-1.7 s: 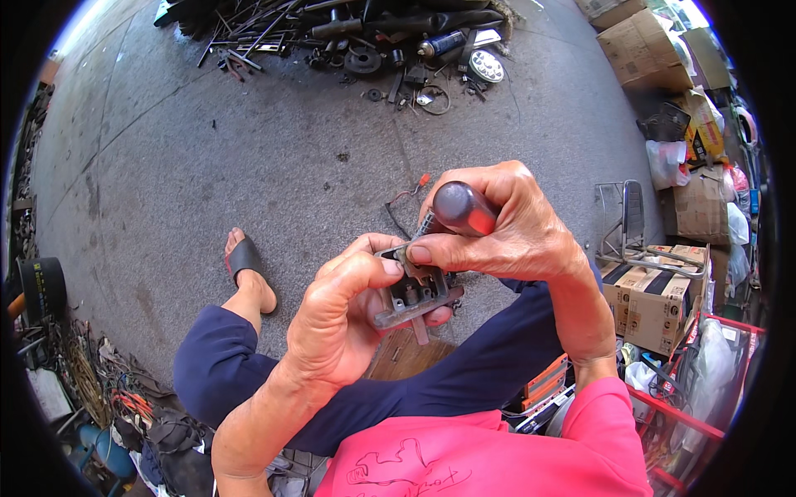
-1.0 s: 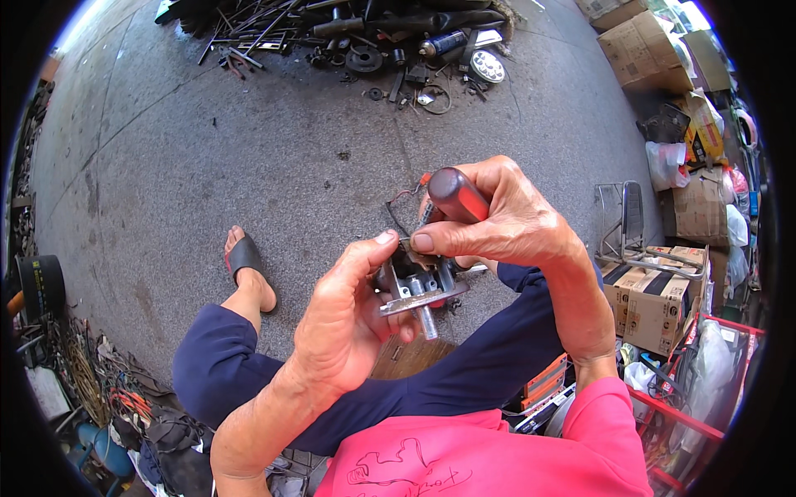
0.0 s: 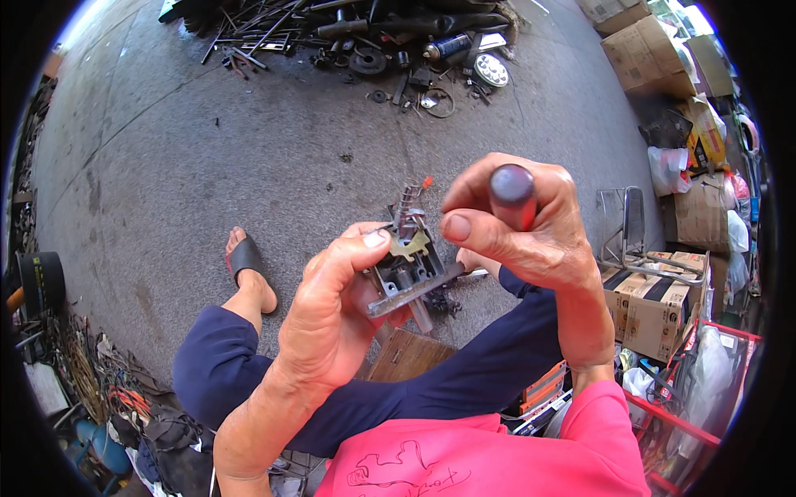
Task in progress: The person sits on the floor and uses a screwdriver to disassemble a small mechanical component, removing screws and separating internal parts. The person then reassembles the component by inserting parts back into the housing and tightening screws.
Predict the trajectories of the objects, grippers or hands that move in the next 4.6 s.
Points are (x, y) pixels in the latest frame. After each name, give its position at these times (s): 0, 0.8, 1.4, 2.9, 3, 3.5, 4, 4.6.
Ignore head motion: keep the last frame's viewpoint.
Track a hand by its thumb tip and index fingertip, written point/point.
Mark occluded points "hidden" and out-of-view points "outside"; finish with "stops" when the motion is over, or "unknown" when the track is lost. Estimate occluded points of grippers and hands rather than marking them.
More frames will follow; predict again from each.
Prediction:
metal latch mechanism with spring: (408, 267) (382, 237) (379, 236) (373, 228) (372, 229) (377, 234) (382, 236) (385, 224)
screwdriver with red and black handle: (512, 199) (460, 249) (462, 253) (474, 261) (474, 259) (472, 257) (470, 257) (474, 246)
left hand: (367, 233)/(399, 224) (345, 215)/(362, 204) (332, 213)/(356, 202) (326, 206)/(355, 198) (327, 207)/(356, 199) (333, 212)/(364, 202) (340, 213)/(364, 213) (346, 195)/(380, 202)
right hand: (443, 229)/(451, 214) (402, 288)/(410, 283) (397, 295)/(425, 288) (411, 300)/(429, 292) (412, 299)/(431, 291) (408, 296)/(417, 284) (403, 291)/(424, 288) (413, 277)/(420, 269)

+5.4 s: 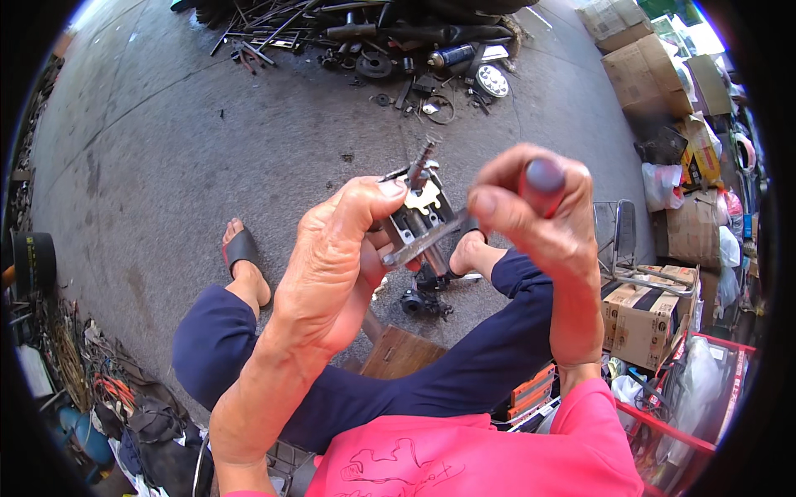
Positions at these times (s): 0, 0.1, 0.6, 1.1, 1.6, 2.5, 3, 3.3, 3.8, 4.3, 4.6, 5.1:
metal latch mechanism with spring: (419, 220) (422, 229) (441, 255) (428, 258) (424, 263) (429, 241) (436, 234) (433, 233) (432, 233) (431, 246) (423, 249) (423, 244)
screwdriver with red and black handle: (541, 190) (548, 179) (527, 201) (501, 231) (499, 235) (513, 196) (508, 178) (501, 175) (496, 176) (499, 192) (496, 231) (503, 251)
left hand: (389, 183)/(408, 194) (401, 191)/(417, 201) (418, 210)/(440, 213) (406, 213)/(428, 217) (408, 242)/(428, 222) (382, 210)/(422, 210) (387, 204)/(430, 221) (385, 205)/(430, 223) (384, 211)/(428, 228) (380, 208)/(417, 225) (382, 197)/(408, 222) (364, 192)/(415, 215)
right hand: (467, 211)/(474, 201) (474, 188)/(472, 160) (446, 226)/(447, 188) (442, 245)/(437, 216) (439, 243)/(432, 212) (443, 206)/(447, 166) (447, 186)/(444, 167) (442, 189)/(439, 176) (441, 190)/(434, 183) (440, 209)/(440, 175) (440, 230)/(438, 178) (449, 228)/(449, 189)

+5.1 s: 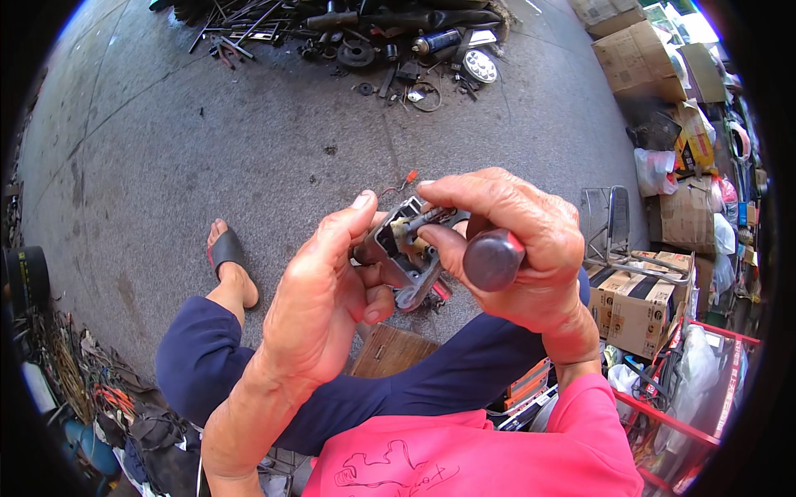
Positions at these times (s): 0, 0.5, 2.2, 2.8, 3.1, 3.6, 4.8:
metal latch mechanism with spring: (404, 252) (409, 247) (374, 220) (394, 244) (400, 265) (426, 276) (411, 254)
screwdriver with red and black handle: (494, 260) (508, 238) (459, 283) (547, 253) (498, 270) (526, 294) (489, 275)
left hand: (338, 196)/(396, 219) (352, 199)/(400, 227) (322, 213)/(349, 197) (372, 229)/(389, 207) (404, 256)/(419, 231) (398, 269)/(424, 237) (395, 238)/(413, 200)
right hand: (434, 234)/(432, 193) (440, 219)/(431, 177) (402, 269)/(427, 268) (433, 247)/(452, 211) (430, 256)/(419, 223) (464, 279)/(442, 242) (425, 262)/(430, 214)

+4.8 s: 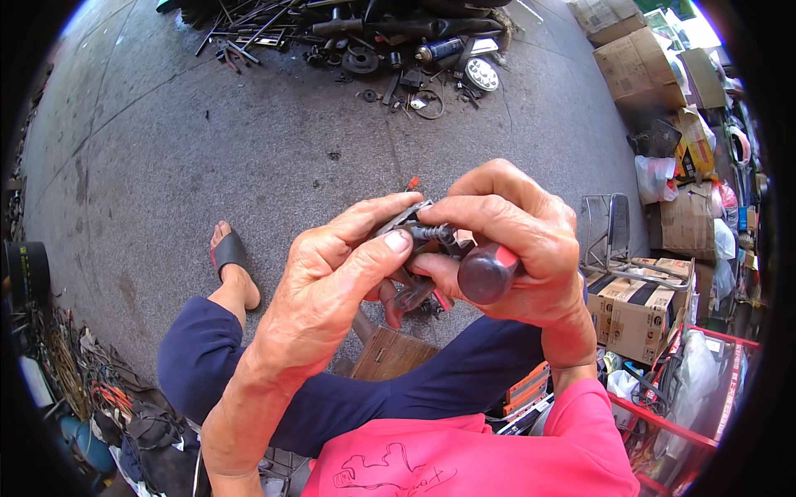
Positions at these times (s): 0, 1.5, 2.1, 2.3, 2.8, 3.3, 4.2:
metal latch mechanism with spring: (413, 252) (400, 233) (410, 298) (411, 290) (395, 259) stops
screwdriver with red and black handle: (488, 273) (480, 269) (483, 252) (505, 246) (484, 319) (526, 251) (529, 276)
left hand: (398, 236)/(415, 202) (394, 247)/(400, 186) (389, 272)/(419, 267) (391, 266)/(421, 245) (371, 249)/(397, 214) (377, 246)/(401, 218) (373, 250)/(396, 213)
right hand: (426, 261)/(432, 214) (425, 247)/(427, 214) (431, 278)/(421, 246) (432, 267)/(426, 235) (427, 342)/(435, 297) (436, 254)/(444, 229) (436, 270)/(451, 247)

